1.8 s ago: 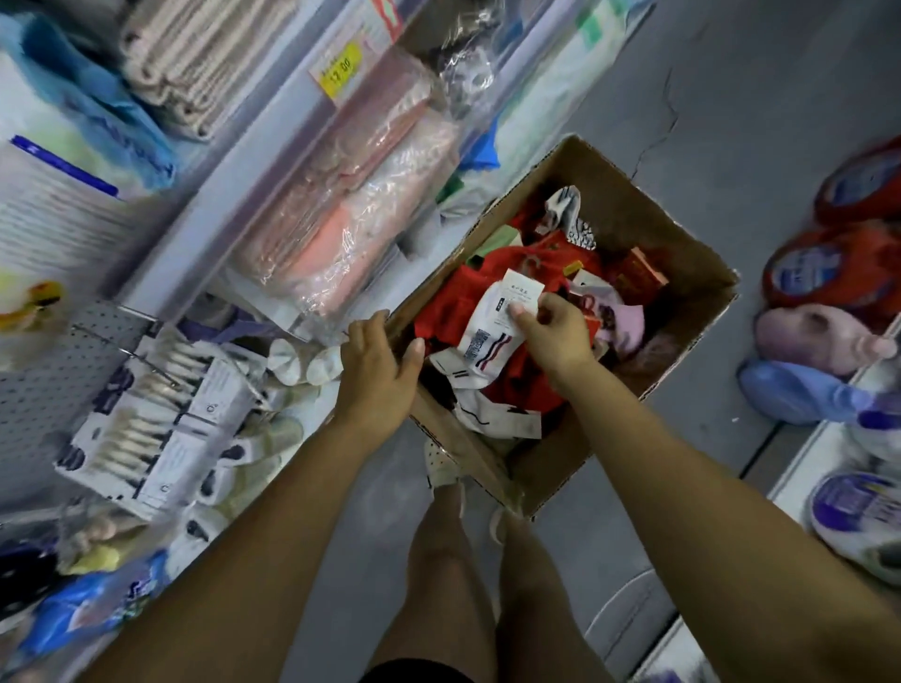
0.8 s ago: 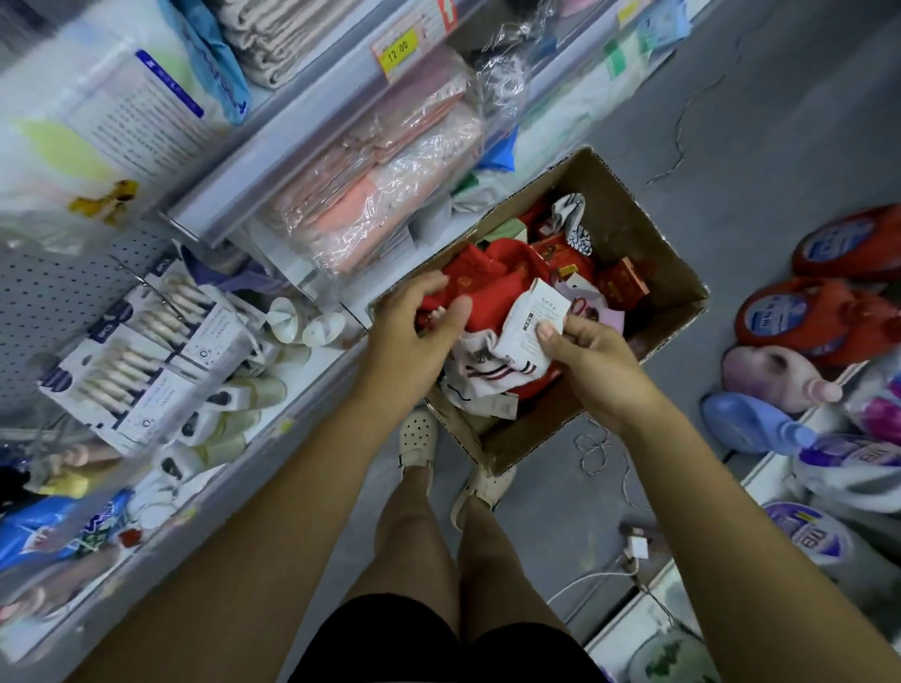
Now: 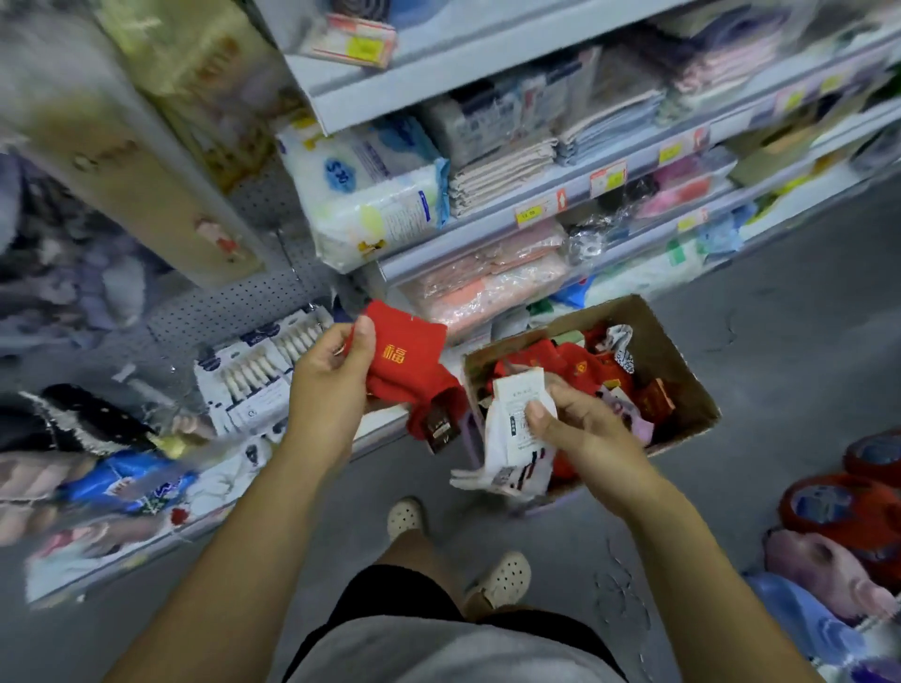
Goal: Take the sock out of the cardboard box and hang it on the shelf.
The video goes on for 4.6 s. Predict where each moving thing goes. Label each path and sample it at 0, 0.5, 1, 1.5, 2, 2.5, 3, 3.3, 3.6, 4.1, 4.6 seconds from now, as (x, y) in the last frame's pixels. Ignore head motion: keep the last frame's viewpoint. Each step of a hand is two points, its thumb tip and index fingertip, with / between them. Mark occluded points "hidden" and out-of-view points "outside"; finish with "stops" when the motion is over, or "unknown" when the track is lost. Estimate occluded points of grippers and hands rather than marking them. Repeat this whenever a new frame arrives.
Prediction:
white sock with red and black stripes: (515, 439) (255, 436) (118, 417) outside outside outside outside outside outside outside outside
red sock with brown tag and small gold lettering: (408, 366) (212, 411) (14, 434) outside outside outside outside outside outside outside outside
left hand: (366, 318)/(385, 332) (135, 383)/(214, 389) outside outside outside outside outside unknown
right hand: (527, 400)/(506, 394) (226, 386)/(223, 383) (51, 382)/(65, 387) outside outside outside outside outside outside unknown

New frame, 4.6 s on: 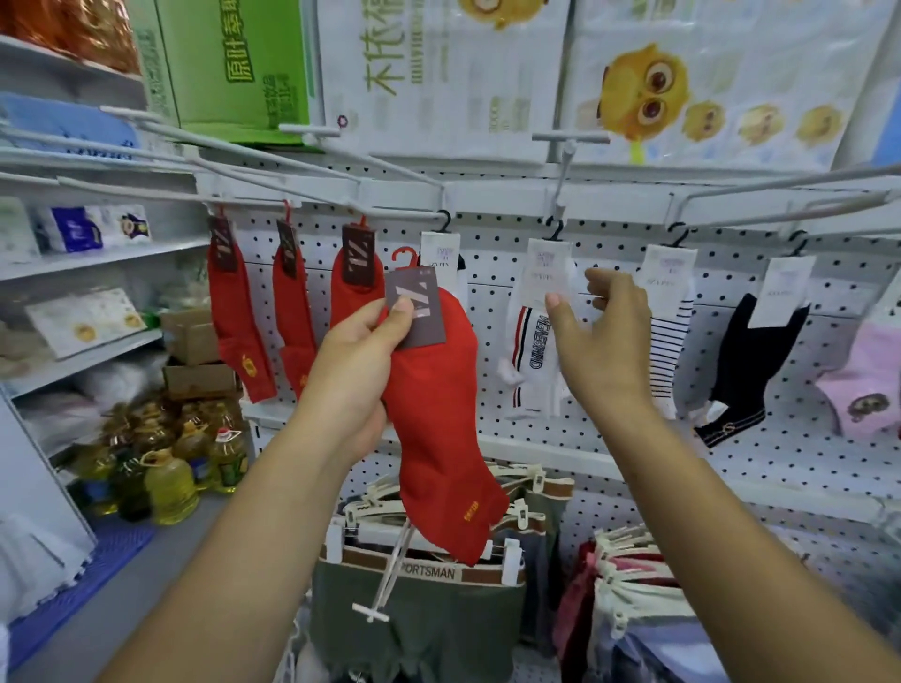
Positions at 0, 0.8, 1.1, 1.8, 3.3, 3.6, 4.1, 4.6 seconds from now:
red sock with brown tag and small gold lettering: (436, 420) (438, 419) (395, 372) (336, 346) hidden hidden hidden hidden
left hand: (408, 305)/(428, 296) (256, 313)/(257, 324) (242, 253)/(225, 231) (225, 211)/(219, 204) outside unknown
right hand: (551, 295)/(581, 277) (449, 302)/(453, 312) (391, 289)/(398, 298) (347, 250)/(358, 258) unknown

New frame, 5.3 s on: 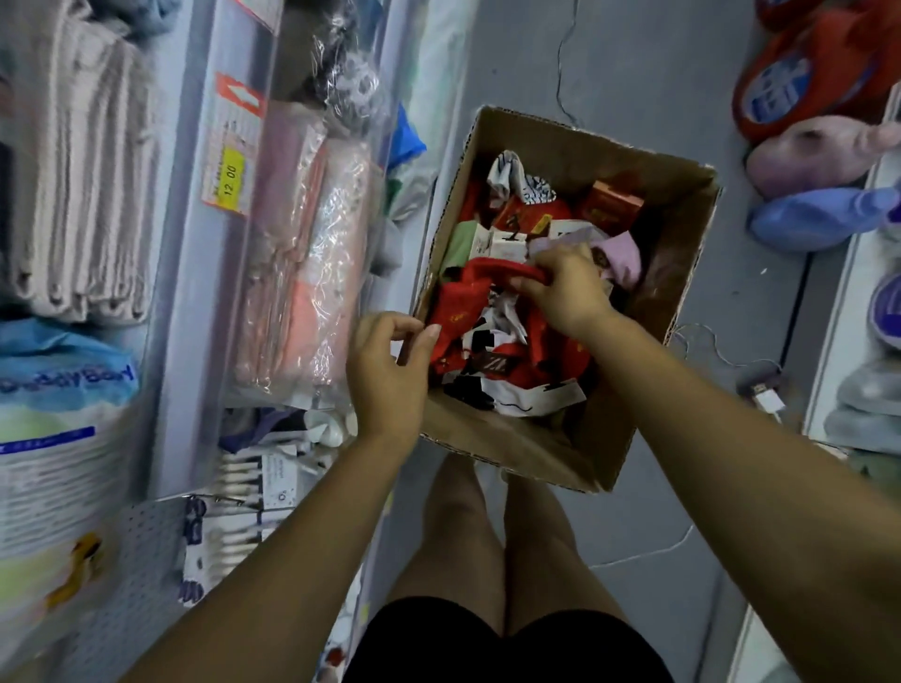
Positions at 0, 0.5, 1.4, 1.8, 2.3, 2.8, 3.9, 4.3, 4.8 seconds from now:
red sock with brown tag and gold diamond emblem: (467, 299) (519, 335) (451, 249) (433, 262) (480, 392) outside outside outside outside
red sock with brown tag and gold diamond emblem: hidden hidden (471, 358) (502, 368) (575, 474) outside outside outside outside
left hand: (433, 330)/(424, 333) (502, 324)/(468, 313) (438, 233)/(423, 247) (423, 244)/(422, 253) (467, 382)/(470, 335) outside/(508, 681) outside outside outside
right hand: (512, 281)/(527, 285) (570, 307)/(574, 319) (483, 366)/(498, 328) (524, 369)/(535, 383) (624, 402)/(579, 416) outside outside outside outside

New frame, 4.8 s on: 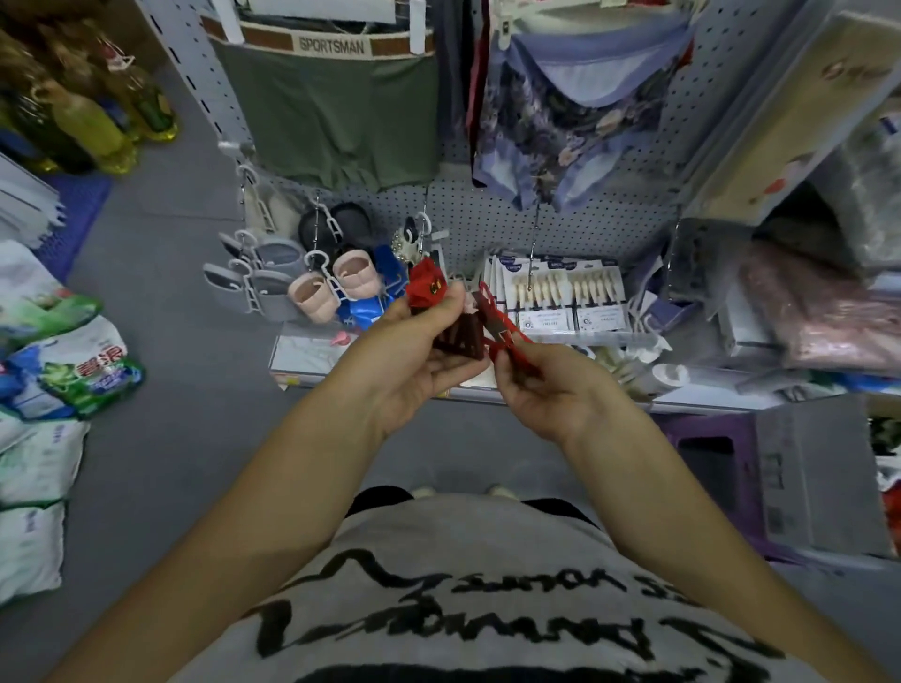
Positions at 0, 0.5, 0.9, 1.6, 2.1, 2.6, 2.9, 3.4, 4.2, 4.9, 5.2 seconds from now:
red sock with brown tag and gold diamond emblem: (436, 299) (453, 311) (395, 282) (438, 289) (345, 282) outside outside outside outside outside outside
red sock with brown tag and gold diamond emblem: (504, 332) (519, 318) (522, 271) (511, 249) (452, 206) (214, 59) outside outside outside outside hidden
left hand: (467, 288)/(466, 292) (479, 282)/(475, 297) (432, 248)/(369, 241) (462, 257)/(451, 245) (336, 196)/(344, 207) outside outside outside outside outside outside
right hand: (502, 338)/(503, 340) (517, 329)/(511, 326) (549, 260)/(558, 260) (536, 209)/(509, 216) (457, 120)/(456, 174) outside outside outside outside outside outside

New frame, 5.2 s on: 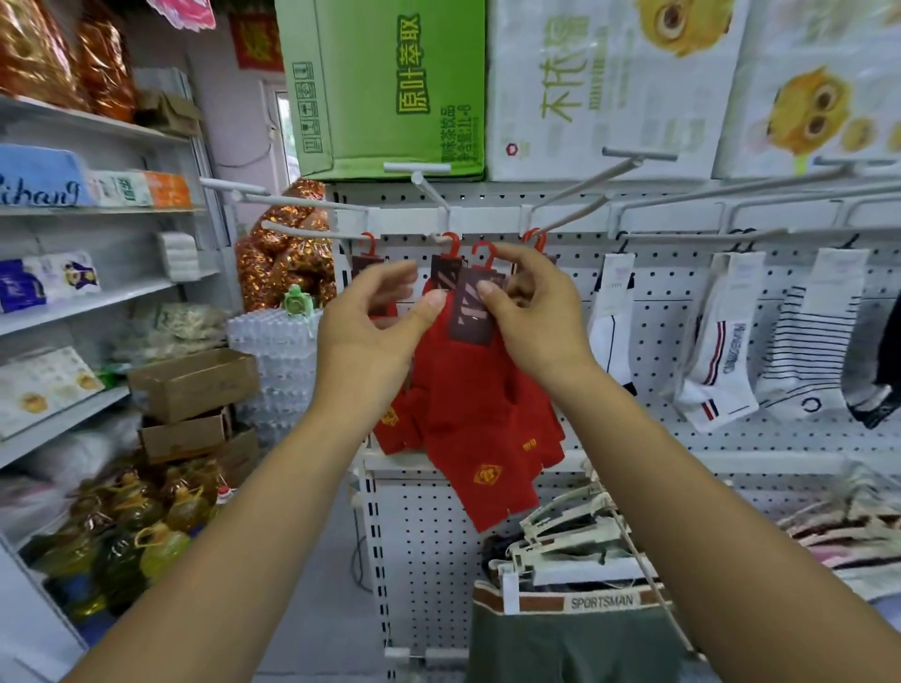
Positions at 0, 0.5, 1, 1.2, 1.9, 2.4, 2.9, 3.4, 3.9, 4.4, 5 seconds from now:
red sock with brown tag and gold diamond emblem: (472, 401) (461, 379) (444, 370) (444, 370) hidden hidden hidden hidden hidden hidden hidden
left hand: (439, 294)/(422, 268) (437, 252)/(433, 244) (427, 319)/(428, 291) (464, 446)/(463, 405) outside unknown
right hand: (485, 282)/(489, 248) (445, 269)/(457, 227) (480, 322)/(507, 277) (543, 437)/(572, 392) unknown

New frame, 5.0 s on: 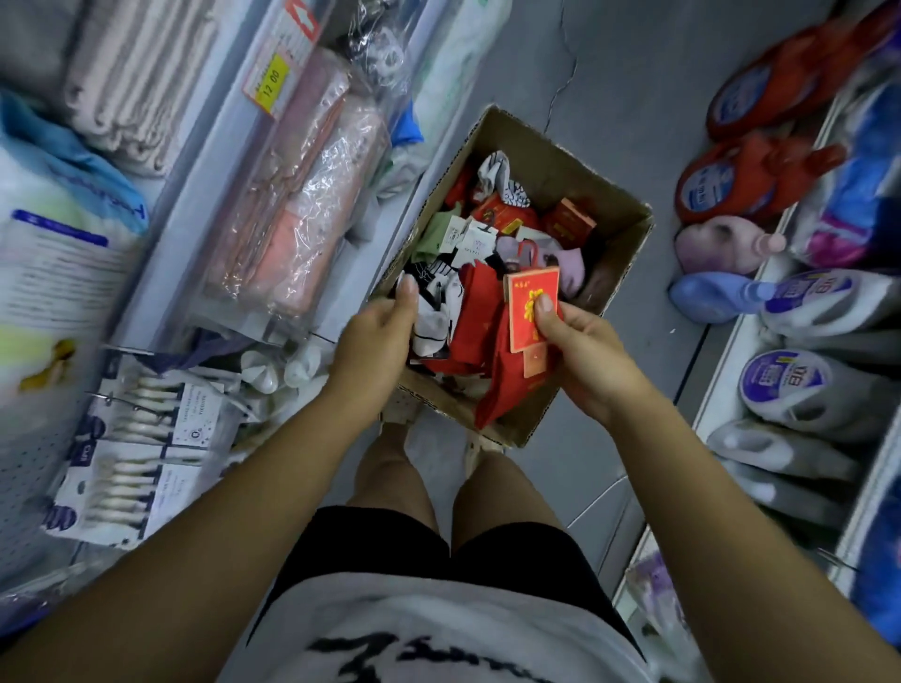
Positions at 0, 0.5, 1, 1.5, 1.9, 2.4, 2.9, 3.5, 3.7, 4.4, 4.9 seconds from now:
red sock with brown tag and gold diamond emblem: (473, 321) (477, 433) outside outside outside hidden hidden hidden hidden hidden hidden
red sock with red and gold fortune label: (524, 345) (585, 483) (423, 569) outside outside hidden hidden hidden hidden hidden hidden
left hand: (422, 278)/(422, 321) (460, 412)/(470, 401) outside outside outside unknown
right hand: (535, 302)/(511, 317) (595, 452)/(539, 432) (375, 550)/(366, 523) outside outside unknown

